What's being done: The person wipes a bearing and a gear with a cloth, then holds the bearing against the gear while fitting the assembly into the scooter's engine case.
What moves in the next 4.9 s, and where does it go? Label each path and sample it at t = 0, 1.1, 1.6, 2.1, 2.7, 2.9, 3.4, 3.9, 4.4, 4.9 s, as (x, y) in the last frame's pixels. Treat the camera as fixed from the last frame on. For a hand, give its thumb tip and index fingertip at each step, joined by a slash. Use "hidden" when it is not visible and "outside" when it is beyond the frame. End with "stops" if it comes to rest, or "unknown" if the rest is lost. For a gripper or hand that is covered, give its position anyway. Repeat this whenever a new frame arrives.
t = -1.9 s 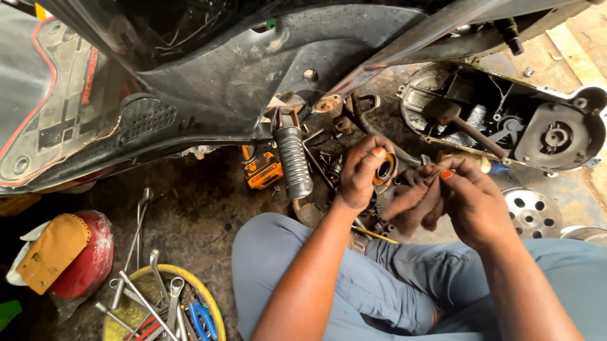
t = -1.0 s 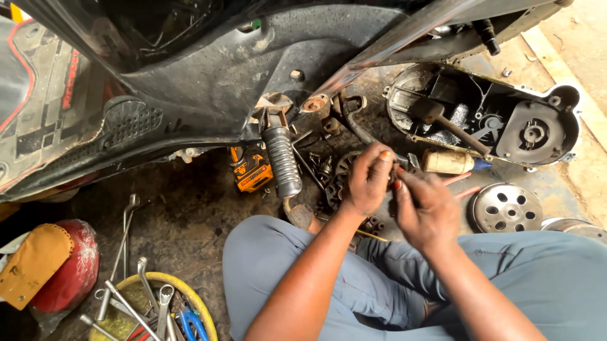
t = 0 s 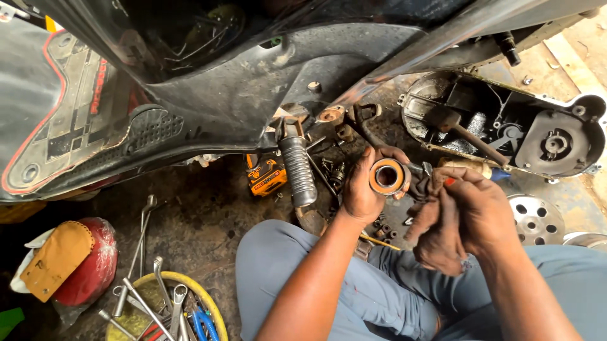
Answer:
bearing with orange seal: (387, 176) (420, 177) (421, 179) (421, 180) (411, 178) (408, 180) (414, 183) (423, 180) (418, 180) (397, 177)
dirty brown cloth: (438, 232) (420, 226) (420, 228) (420, 228) (425, 226) (424, 226) (426, 221) (418, 247) (421, 246) (423, 246)
left hand: (365, 148)/(401, 160) (409, 166)/(428, 169) (417, 170)/(431, 173) (415, 172)/(427, 169) (392, 169)/(416, 157) (390, 163)/(417, 160) (396, 164)/(420, 163) (399, 167)/(416, 157) (407, 171)/(417, 166) (374, 156)/(401, 161)
right hand: (454, 182)/(444, 171) (417, 200)/(416, 189) (421, 198)/(419, 193) (424, 196)/(422, 190) (427, 195)/(440, 177) (416, 204)/(439, 170) (404, 207)/(434, 170) (441, 196)/(419, 183) (441, 181)/(423, 187) (431, 191)/(419, 193)

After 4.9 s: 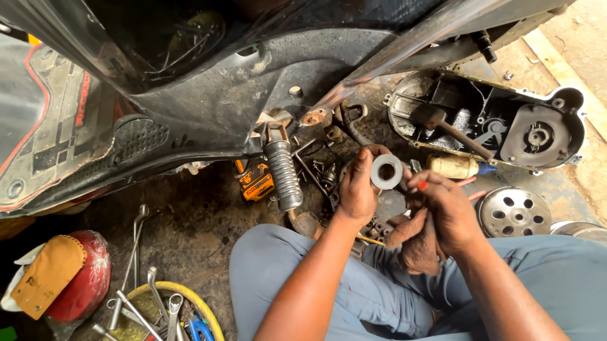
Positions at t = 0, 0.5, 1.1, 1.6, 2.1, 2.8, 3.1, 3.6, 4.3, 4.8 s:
bearing with orange seal: (386, 171) (397, 186) (399, 192) (394, 188) (395, 186) (395, 181) (400, 183) (387, 180) (382, 172) (373, 164)
dirty brown cloth: (415, 239) (417, 228) (419, 231) (417, 233) (416, 233) (405, 211) (409, 209) (417, 206) (418, 197) (417, 181)
left hand: (362, 152)/(389, 156) (385, 158)/(401, 171) (398, 162)/(407, 177) (385, 154)/(403, 173) (382, 152)/(405, 171) (386, 160)/(399, 169) (390, 166)/(400, 174) (360, 150)/(396, 169) (361, 149)/(386, 163) (391, 177)/(390, 166)
right hand: (421, 184)/(410, 187) (414, 188)/(409, 183) (415, 194)/(412, 193) (416, 188)/(409, 188) (416, 187)/(409, 187) (401, 188)/(404, 174) (412, 174)/(415, 162) (452, 162)/(442, 157) (455, 163)/(447, 151) (443, 164)/(447, 141)

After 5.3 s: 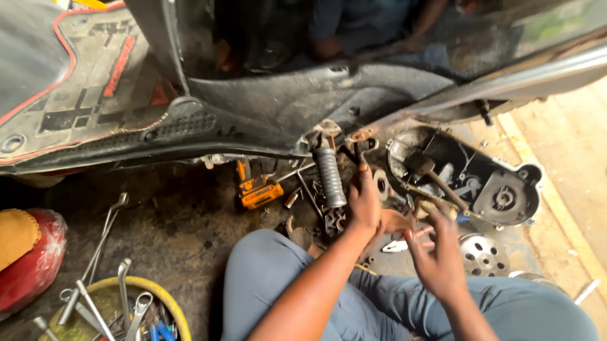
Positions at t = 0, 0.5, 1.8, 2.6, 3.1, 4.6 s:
dirty brown cloth: (396, 224) (390, 224) (381, 216) (374, 230) (366, 223) (365, 248)
left hand: (366, 168)/(377, 169) (370, 161)/(396, 178) (382, 177)/(390, 190) (380, 167)/(392, 182) (378, 181)/(384, 192) (389, 174)/(393, 182)
right hand: (409, 233)/(417, 209) (388, 245)/(392, 226) (385, 203)/(396, 205) (374, 233)/(381, 228) (370, 204)/(380, 204) (365, 244)/(373, 236)

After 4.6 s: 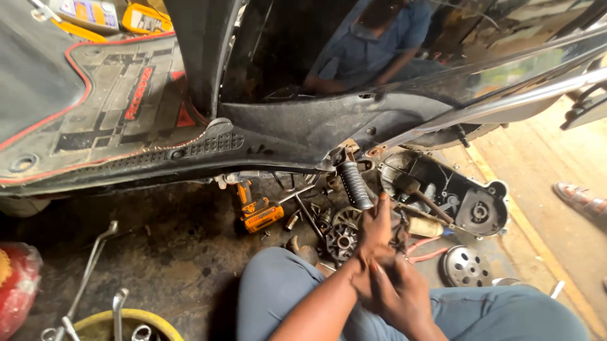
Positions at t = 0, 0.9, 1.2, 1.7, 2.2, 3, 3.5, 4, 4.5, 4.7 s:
bearing with orange seal: hidden (389, 216) (382, 219) hidden hidden (386, 212) (395, 220) (410, 218) (407, 229) (409, 232)
dirty brown cloth: (379, 270) (384, 277) (376, 257) (366, 252) (392, 285) (423, 247) (418, 291) (422, 254) (419, 259) (414, 263)
left hand: (391, 200)/(392, 209) (365, 199)/(392, 206) (363, 208)/(385, 213) (384, 216)/(380, 210) (373, 206)/(392, 211) (365, 190)/(399, 200) (381, 203)/(403, 208) (397, 206)/(410, 203) (399, 214)/(406, 219) (401, 214)/(412, 221)
right hand: (380, 265)/(385, 258) (381, 273)/(387, 271) (378, 245)/(384, 244) (366, 249)/(373, 245) (390, 228)/(397, 224) (451, 230)/(445, 228) (437, 230)/(432, 229) (436, 229)/(430, 231) (422, 236)/(417, 230) (423, 234)/(416, 231)

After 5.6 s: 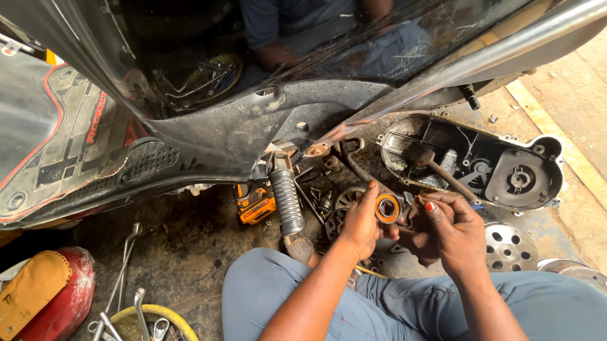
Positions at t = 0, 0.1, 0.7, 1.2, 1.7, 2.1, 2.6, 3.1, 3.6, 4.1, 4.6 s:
bearing with orange seal: (387, 208) (385, 210) hidden hidden hidden (384, 215) (397, 217) hidden hidden hidden hidden
dirty brown cloth: (419, 237) (419, 237) (402, 234) (399, 231) (407, 241) (407, 228) (396, 238) (509, 216) (487, 221) (453, 229) (450, 225)
left hand: (372, 182)/(394, 198) (372, 184)/(394, 200) (386, 191)/(403, 213) (383, 188)/(392, 210) (392, 198)/(386, 211) (367, 183)/(384, 190) (397, 197)/(406, 200) (396, 199)/(392, 204) (399, 249)/(393, 243) (393, 253)/(395, 246) (391, 240)/(388, 234)
right hand: (429, 207)/(428, 199) (427, 207)/(425, 200) (400, 217)/(402, 206) (399, 219)/(397, 208) (396, 216)/(397, 222) (427, 198)/(420, 199) (411, 200)/(398, 196) (536, 192)/(526, 186) (529, 199)/(520, 196) (492, 198)/(487, 198) (482, 195)/(475, 195)

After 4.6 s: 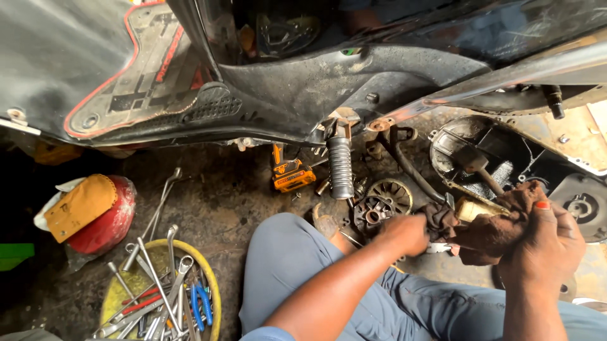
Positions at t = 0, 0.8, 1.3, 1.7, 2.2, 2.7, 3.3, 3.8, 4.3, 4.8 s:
dirty brown cloth: (495, 230) (481, 232) (459, 223) (467, 223) (462, 221) (467, 232) (467, 225) (471, 218) (459, 205) (447, 210)
small metal pinion gear: (360, 187) (394, 182) (431, 177) (447, 191) (444, 194) (431, 196) (436, 200) (440, 193) (436, 190) (432, 196)
left hand: (422, 235)/(419, 228) (374, 183)/(358, 179) (420, 166)/(432, 174) (436, 178)/(439, 170) (439, 182)/(442, 180) (440, 200)/(440, 194) (446, 190)/(441, 193) (437, 174)/(435, 184) (431, 176)/(428, 186) (425, 177)/(419, 182)
right hand: (541, 207)/(533, 206) (524, 206)/(512, 203) (481, 198)/(479, 198) (496, 208)/(486, 204) (485, 205)/(483, 196) (448, 214)/(452, 206) (463, 208)/(463, 203) (474, 206)/(478, 196) (446, 205)/(448, 189) (439, 208)/(442, 196)

